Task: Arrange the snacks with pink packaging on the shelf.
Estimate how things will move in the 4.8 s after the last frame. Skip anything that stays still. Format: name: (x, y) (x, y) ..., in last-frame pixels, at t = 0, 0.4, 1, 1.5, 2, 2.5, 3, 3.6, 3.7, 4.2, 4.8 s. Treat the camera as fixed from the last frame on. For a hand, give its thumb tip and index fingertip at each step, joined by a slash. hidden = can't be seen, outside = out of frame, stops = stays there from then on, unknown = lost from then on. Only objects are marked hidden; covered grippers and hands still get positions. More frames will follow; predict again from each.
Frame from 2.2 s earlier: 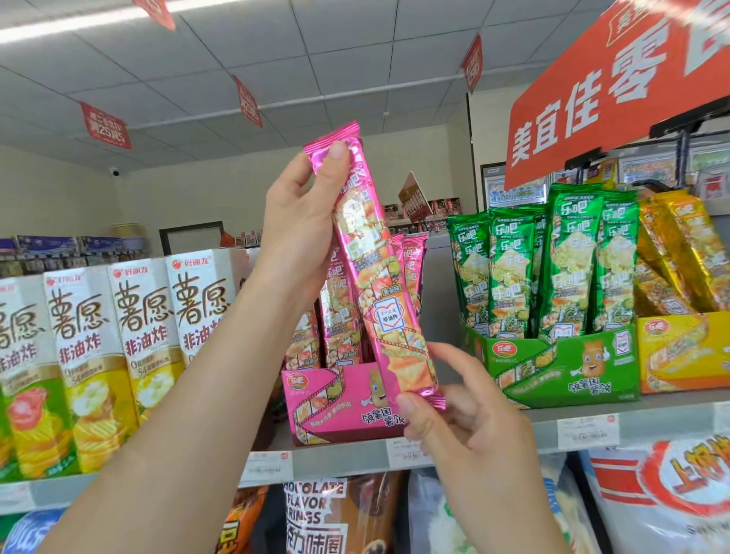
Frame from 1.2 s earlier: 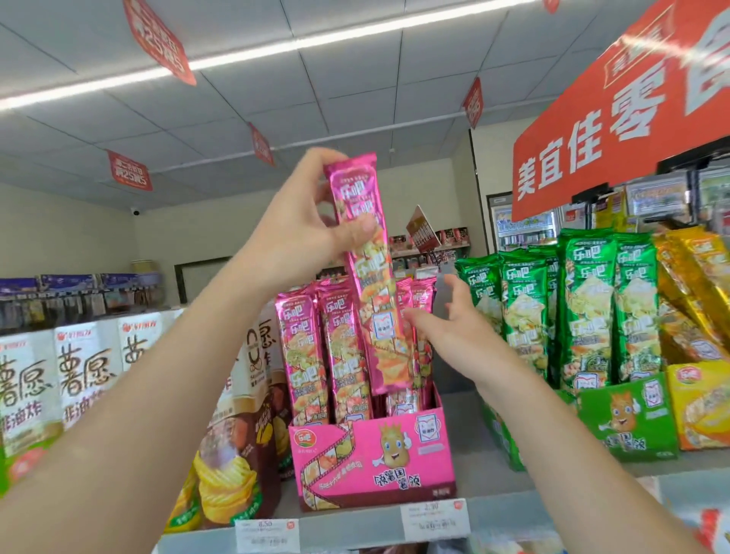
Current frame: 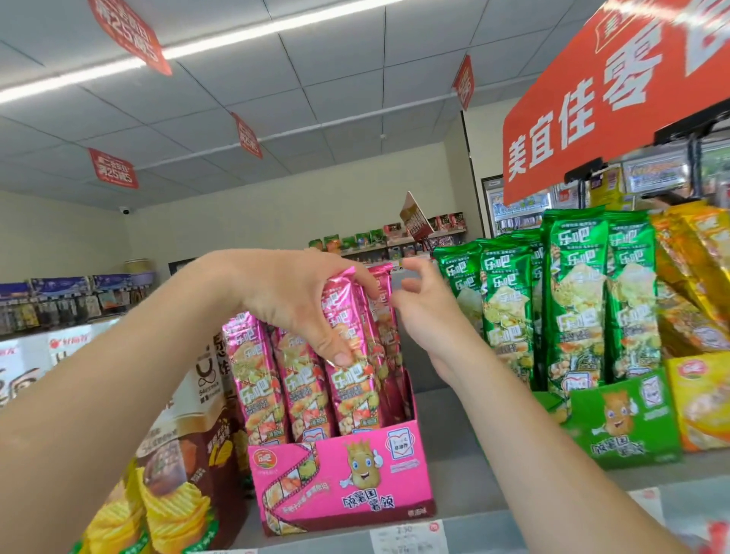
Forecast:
long pink snack packet: (354, 366) (355, 362) (373, 347) (366, 338) stops
long pink snack packet: (386, 326) (385, 303) (499, 183) (401, 423) (390, 427) (413, 432) (380, 515) (327, 503) (327, 523) hidden hidden
left hand: (352, 364)/(387, 293) (372, 371)/(411, 278) (398, 344)/(407, 253) (397, 256)/(389, 227) (372, 305)/(391, 284) (354, 289)/(363, 279) (388, 239)/(399, 259) (318, 239)/(354, 252) (325, 241)/(356, 255) (304, 255)/(339, 282) (268, 249)/(304, 249)
right hand: (390, 290)/(392, 258) (379, 269)/(378, 243) (514, 130)/(496, 106) (371, 343)/(354, 336) (393, 323)/(377, 300) (435, 295)/(414, 282) (405, 375)/(398, 322) (404, 456)/(392, 467) (510, 520)/(389, 548) (412, 539)/(445, 422) outside/(469, 456)

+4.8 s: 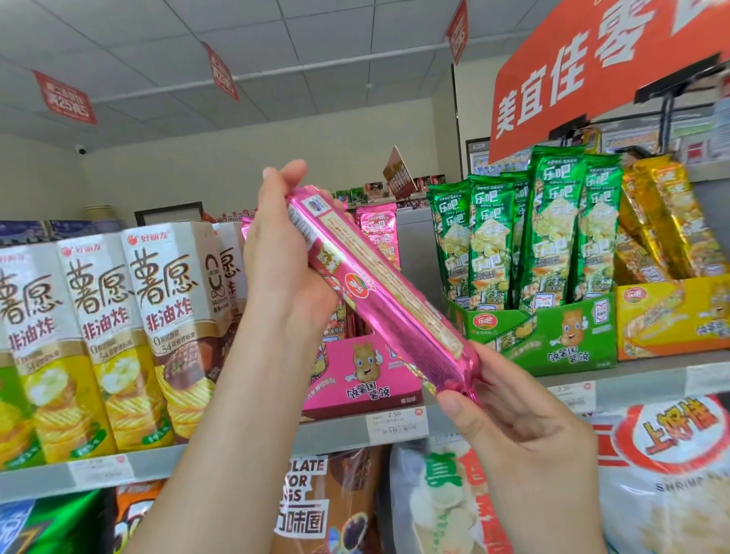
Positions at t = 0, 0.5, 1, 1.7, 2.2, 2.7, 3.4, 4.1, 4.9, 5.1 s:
long pink snack packet: (382, 295) (379, 312) (369, 283) (374, 284) (382, 288) (414, 250) (429, 201) (363, 252) (366, 253) (370, 249)
left hand: (283, 167)/(317, 170) (321, 176)/(338, 184) (356, 234)/(357, 235) (341, 236)/(362, 231) (337, 252)/(364, 241) (363, 235)/(387, 222) (373, 356)/(355, 374) (381, 224)/(385, 127) (372, 255)/(385, 149) (376, 260)/(386, 137)
right hand: (437, 417)/(456, 345) (462, 410)/(427, 350) (435, 391)/(421, 336) (425, 393)/(459, 378) (444, 406)/(471, 349) (426, 335)/(411, 315) (395, 272)/(398, 248) (369, 284)/(366, 262) (352, 185)/(349, 191) (353, 176)/(343, 172)

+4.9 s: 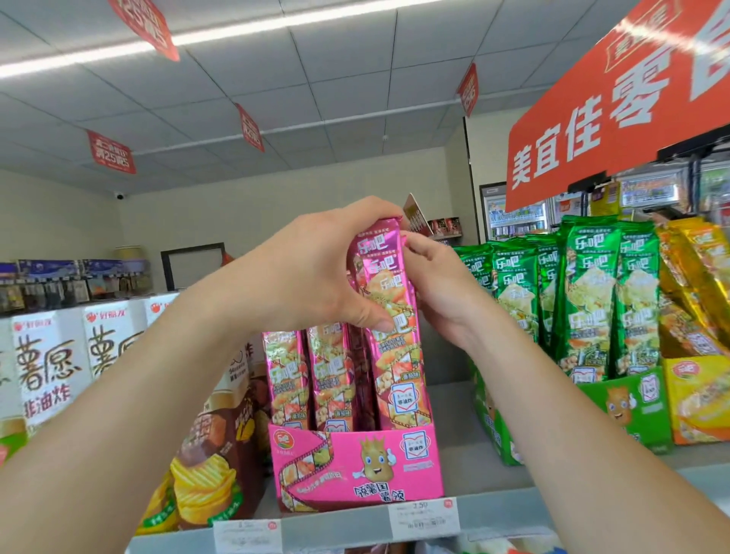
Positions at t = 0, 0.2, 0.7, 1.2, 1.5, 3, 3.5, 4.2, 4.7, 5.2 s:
long pink snack packet: (391, 326) (394, 321) (414, 345) (413, 352) (407, 349) (420, 342) stops
long pink snack packet: (331, 375) (331, 375) (331, 375) (331, 375) (337, 361) (260, 255) (274, 382) (283, 502) (467, 544) outside
left hand: (397, 328)/(410, 220) (401, 333)/(411, 208) (427, 350)/(409, 248) (366, 314)/(382, 224) (359, 277)/(389, 257) (258, 138)/(252, 119) unknown
right hand: (375, 249)/(371, 252) (376, 240)/(366, 237) (423, 224)/(390, 260) (374, 299)/(429, 216) (374, 313)/(410, 222) (396, 328)/(392, 285) (399, 481)/(364, 487) outside outside outside

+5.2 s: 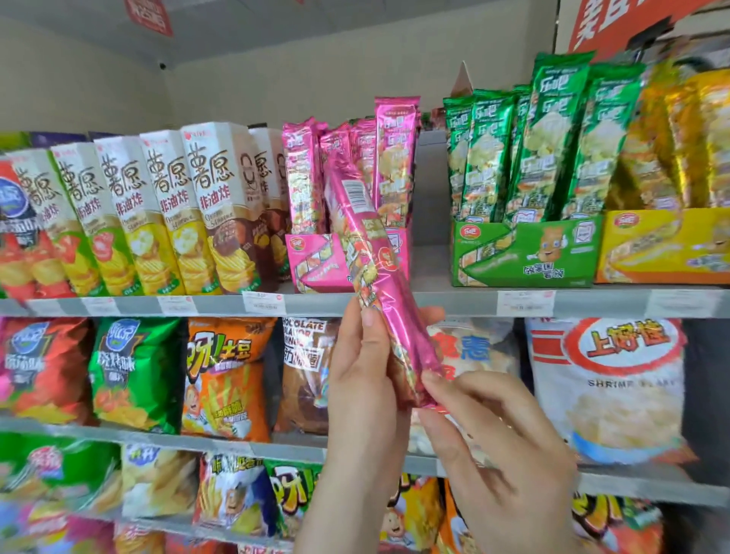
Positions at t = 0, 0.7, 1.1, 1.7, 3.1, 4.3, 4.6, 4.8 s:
long pink snack packet: (379, 280) (371, 282) (337, 246) (336, 225) (328, 179) (308, 175) stops
long pink snack packet: (339, 148) (339, 148) (339, 148) (339, 148) (339, 148) (250, 26) (197, 16) (216, 29)
left hand: (383, 307)/(411, 296) (345, 316)/(383, 314) (345, 308)/(358, 270) (351, 276)/(359, 242) (355, 151)/(355, 113) outside outside outside
right hand: (429, 402)/(429, 368) (375, 204)/(397, 150) (333, 137)/(365, 109) (316, 121)/(326, 103) (328, 124)/(338, 121) (330, 119)/(340, 89) (343, 95)/(350, 71) (327, 62)/(324, 45)

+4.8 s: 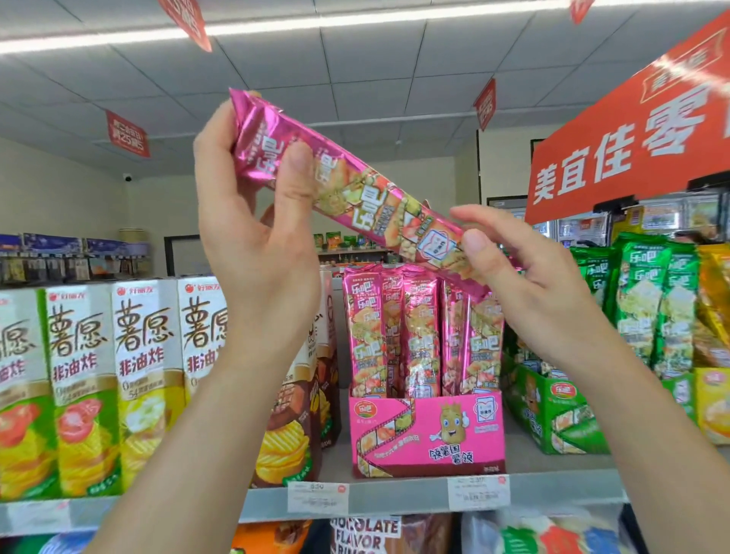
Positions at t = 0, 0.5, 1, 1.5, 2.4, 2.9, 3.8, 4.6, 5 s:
long pink snack packet: (367, 200) (440, 329) (456, 370) (475, 363) (447, 379) (467, 370) (415, 329) (433, 296) (424, 332)
left hand: (292, 145)/(255, 113) (341, 184)/(337, 211) (364, 200)/(367, 229) (456, 265)/(428, 249) (455, 287)/(444, 290) (465, 319)/(444, 293) (389, 272)/(329, 194) (436, 258)/(411, 202) (427, 305)/(415, 262)
right hand: (468, 234)/(443, 213) (532, 365)/(465, 330) (540, 407)/(468, 377) (524, 396)/(466, 379) (466, 507)/(427, 427) (473, 488)/(446, 411) (449, 448)/(455, 394) (483, 232)/(461, 209) (422, 250)/(415, 251)

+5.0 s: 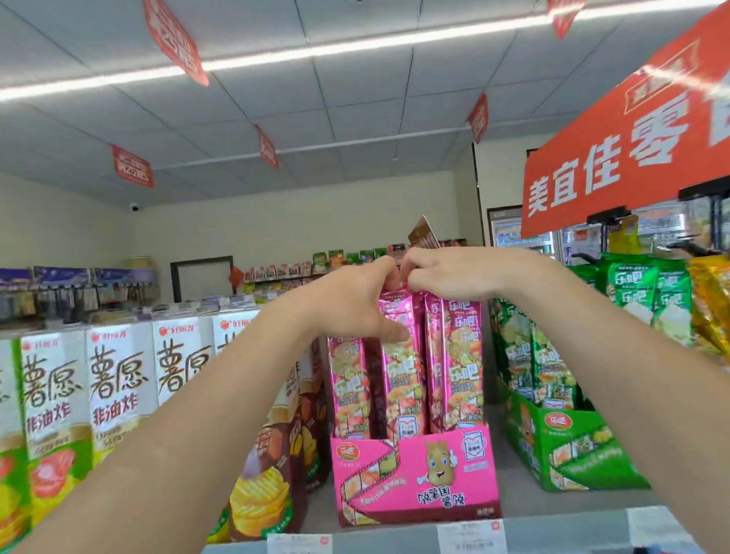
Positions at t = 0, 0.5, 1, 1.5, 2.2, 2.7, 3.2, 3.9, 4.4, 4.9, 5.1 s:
long pink snack packet: (463, 371) (473, 375) (478, 382) (479, 381) (472, 379) stops
long pink snack packet: (403, 368) (426, 376) (439, 377) (437, 381) (430, 378) stops
long pink snack packet: hidden (392, 382) (404, 357) (396, 342) (338, 223) (354, 266) (336, 407) (307, 498) (353, 496) (358, 462) (359, 453)
left hand: (410, 335)/(396, 290) (439, 351)/(418, 291) (403, 304)/(409, 285) (402, 275)/(391, 272) (300, 144)/(288, 133) (276, 129)/(286, 135) (355, 410)/(354, 368) (294, 436)/(325, 403) (355, 468)/(365, 404) (361, 524)/(376, 429) (329, 466)/(366, 411)
right hand: (403, 278)/(398, 278) (395, 310)/(416, 290) (414, 302)/(422, 305) (422, 295)/(414, 292) (398, 275)/(398, 247) (390, 338)/(345, 317) (357, 441)/(339, 421) outside/(300, 539) unknown

